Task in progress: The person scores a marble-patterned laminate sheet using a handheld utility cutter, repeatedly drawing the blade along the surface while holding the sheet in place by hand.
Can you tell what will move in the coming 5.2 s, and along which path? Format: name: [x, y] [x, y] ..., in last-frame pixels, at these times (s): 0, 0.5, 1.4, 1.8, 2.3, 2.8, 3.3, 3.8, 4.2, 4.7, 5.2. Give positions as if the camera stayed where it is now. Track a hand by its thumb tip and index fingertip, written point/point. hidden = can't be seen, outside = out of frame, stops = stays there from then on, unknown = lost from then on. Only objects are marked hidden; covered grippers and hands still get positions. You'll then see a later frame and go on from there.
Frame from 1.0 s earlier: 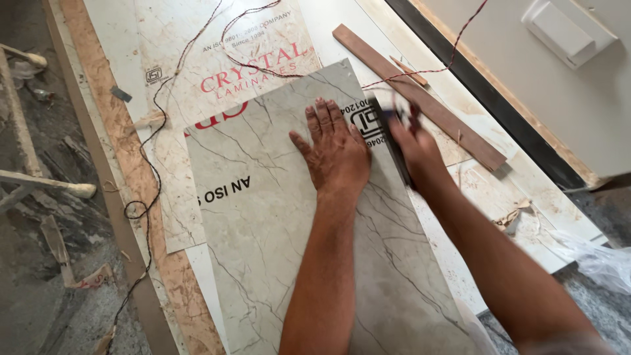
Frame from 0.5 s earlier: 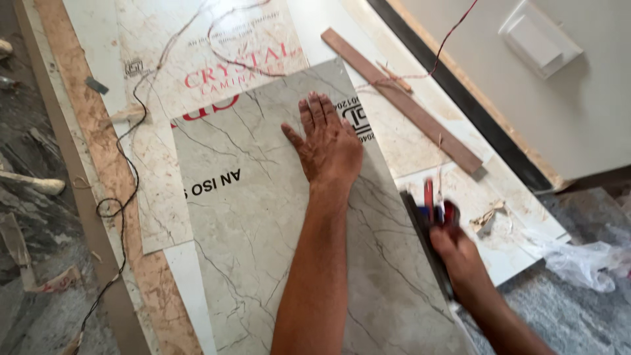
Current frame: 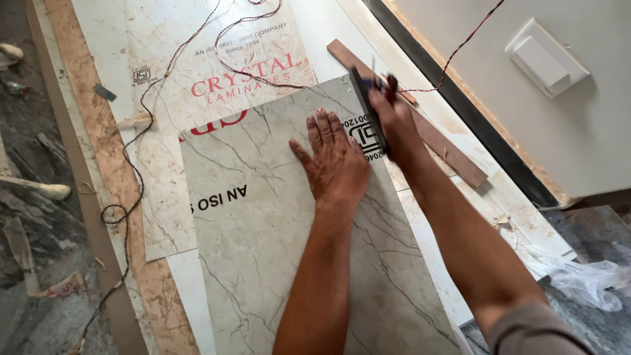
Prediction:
small metal hand plane (cutter): [373, 106] [403, 184] [406, 178] outside outside outside outside outside outside outside [447, 323]
left hand: [352, 139]/[328, 113] [348, 135]/[326, 109] [357, 127]/[334, 99] [367, 120]/[342, 94] [450, 209]/[415, 204] [514, 346]/[469, 319] outside outside outside [402, 229]/[381, 191] [377, 189]/[347, 161]
right hand: [377, 94]/[368, 99] [407, 176]/[411, 163] [415, 177]/[408, 181] outside/[492, 312] outside outside outside outside outside outside [456, 339]/[450, 333]

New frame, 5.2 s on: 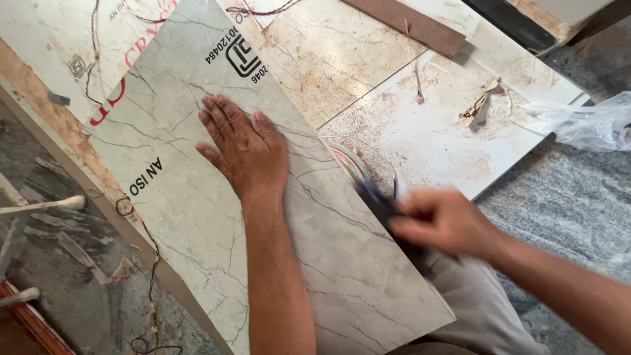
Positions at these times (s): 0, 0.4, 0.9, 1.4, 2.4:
small metal hand plane (cutter): [389, 219] [407, 241] [320, 119] [431, 260] [285, 69]
left hand: [259, 116]/[218, 100] [255, 124]/[214, 109] [267, 120]/[227, 103] [264, 119]/[226, 104] [279, 119]/[240, 99]
right hand: [398, 232]/[398, 227] [415, 257]/[419, 253] [321, 123]/[324, 127] [441, 279]/[433, 265] [288, 69]/[292, 72]

